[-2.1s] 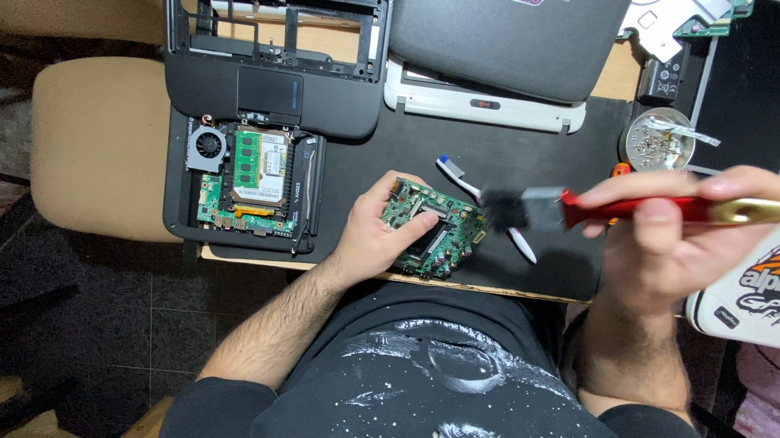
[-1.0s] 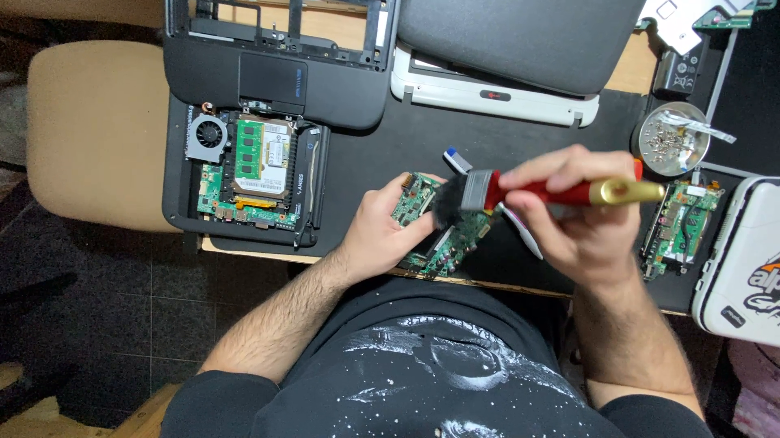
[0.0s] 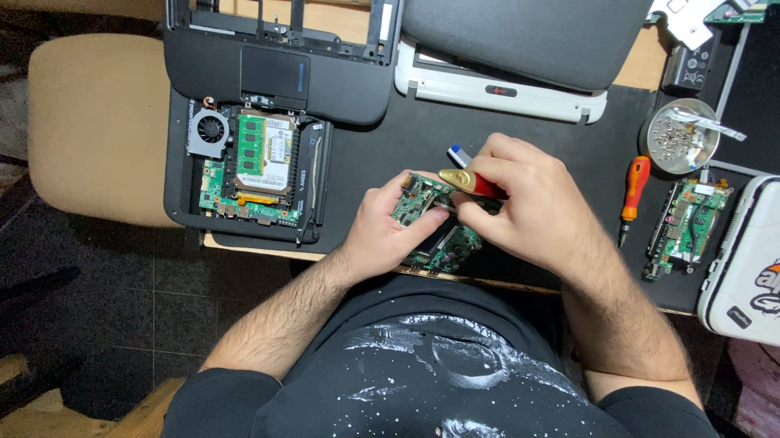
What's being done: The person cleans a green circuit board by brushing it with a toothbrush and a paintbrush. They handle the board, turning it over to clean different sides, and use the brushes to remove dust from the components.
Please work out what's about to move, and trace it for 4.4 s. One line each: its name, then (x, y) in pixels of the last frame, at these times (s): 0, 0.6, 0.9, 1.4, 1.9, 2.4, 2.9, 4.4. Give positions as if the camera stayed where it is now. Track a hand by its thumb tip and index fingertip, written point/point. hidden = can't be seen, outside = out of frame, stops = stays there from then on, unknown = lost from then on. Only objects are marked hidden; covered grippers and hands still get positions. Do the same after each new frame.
red-handled paintbrush: (480, 185) (476, 178) (484, 169) (534, 201) (542, 215) (514, 209) (538, 210) (555, 159)
left hand: (442, 210)/(443, 187) (444, 210)/(444, 181) (443, 209)/(443, 184) (442, 206)/(440, 185) (440, 205)/(439, 184) (436, 206)/(438, 184) (440, 208)/(439, 186) (434, 196)/(431, 176)
right hand: (467, 198)/(484, 199) (466, 193)/(490, 196) (481, 178)/(479, 187) (562, 219)/(549, 198) (559, 228)/(544, 216) (545, 225)/(528, 208) (558, 228)/(542, 217) (551, 216)/(542, 190)

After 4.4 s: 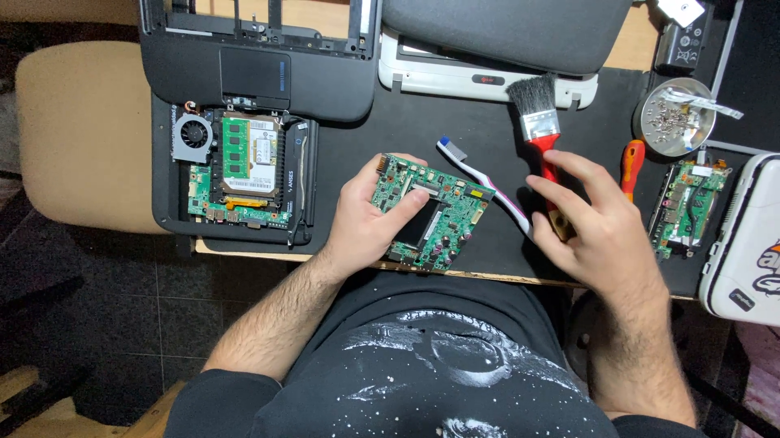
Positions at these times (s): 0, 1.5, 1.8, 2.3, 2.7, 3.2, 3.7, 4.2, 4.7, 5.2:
green circuit board: (428, 211) (426, 167) (421, 174) (435, 187) (441, 191) (436, 185) (427, 179) stops
white and pink toothbrush: (491, 189) (505, 200) (540, 182) (479, 214) (470, 212) (463, 207) (468, 203) (456, 199) (477, 202) (471, 197)
left hand: (423, 191)/(420, 171) (405, 180)/(402, 173) (401, 191)/(398, 184) (417, 208)/(410, 194) (426, 211)/(419, 194) (423, 207)/(413, 191) (419, 200)/(411, 174) stops
right hand: (543, 207)/(533, 180) (500, 204)/(503, 184) (545, 197)/(546, 189) (495, 225)/(486, 210) (491, 217)/(476, 211) (487, 211)/(472, 210) (490, 205)/(477, 205) (486, 202)/(471, 203) (512, 203)/(491, 200) (497, 198)/(482, 201)

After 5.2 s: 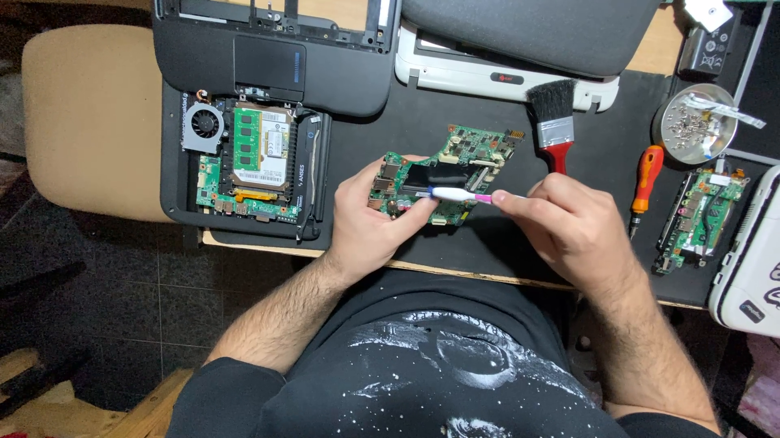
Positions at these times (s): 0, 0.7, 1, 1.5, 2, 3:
green circuit board: (442, 178) (440, 177) (441, 177) (444, 180) (402, 148) (447, 183)
red-handled paintbrush: (557, 147) (557, 147) (557, 147) (557, 147) (557, 147) (624, 226)
white and pink toothbrush: (486, 198) (483, 198) (473, 198) (464, 199) (527, 189) (523, 224)
left hand: (433, 197)/(425, 169) (429, 197)/(423, 168) (432, 196)/(425, 164) (435, 201)/(427, 166) (403, 175)/(379, 141) (439, 204)/(425, 177)
right hand: (510, 200)/(495, 202) (501, 202)/(492, 205) (496, 202)/(488, 207) (485, 202)/(476, 205) (539, 214)/(532, 192) (674, 224)/(721, 219)

